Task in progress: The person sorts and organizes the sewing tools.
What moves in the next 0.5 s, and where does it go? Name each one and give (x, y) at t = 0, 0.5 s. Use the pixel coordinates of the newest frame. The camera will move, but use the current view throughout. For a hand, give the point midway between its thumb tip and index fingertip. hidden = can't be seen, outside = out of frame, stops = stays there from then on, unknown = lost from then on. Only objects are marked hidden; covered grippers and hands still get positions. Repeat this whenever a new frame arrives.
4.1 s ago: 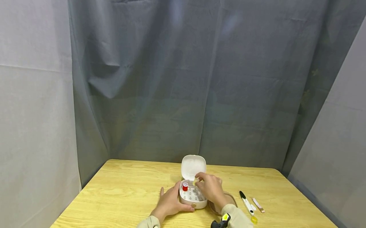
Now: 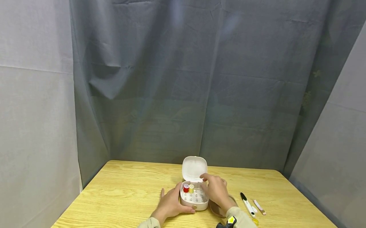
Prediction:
right hand: (205, 179) (214, 177)

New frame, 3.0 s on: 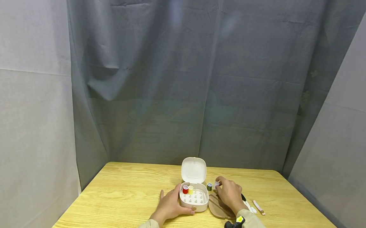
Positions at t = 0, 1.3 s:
white thread spool: (217, 184) (208, 181)
right hand: (221, 182) (212, 179)

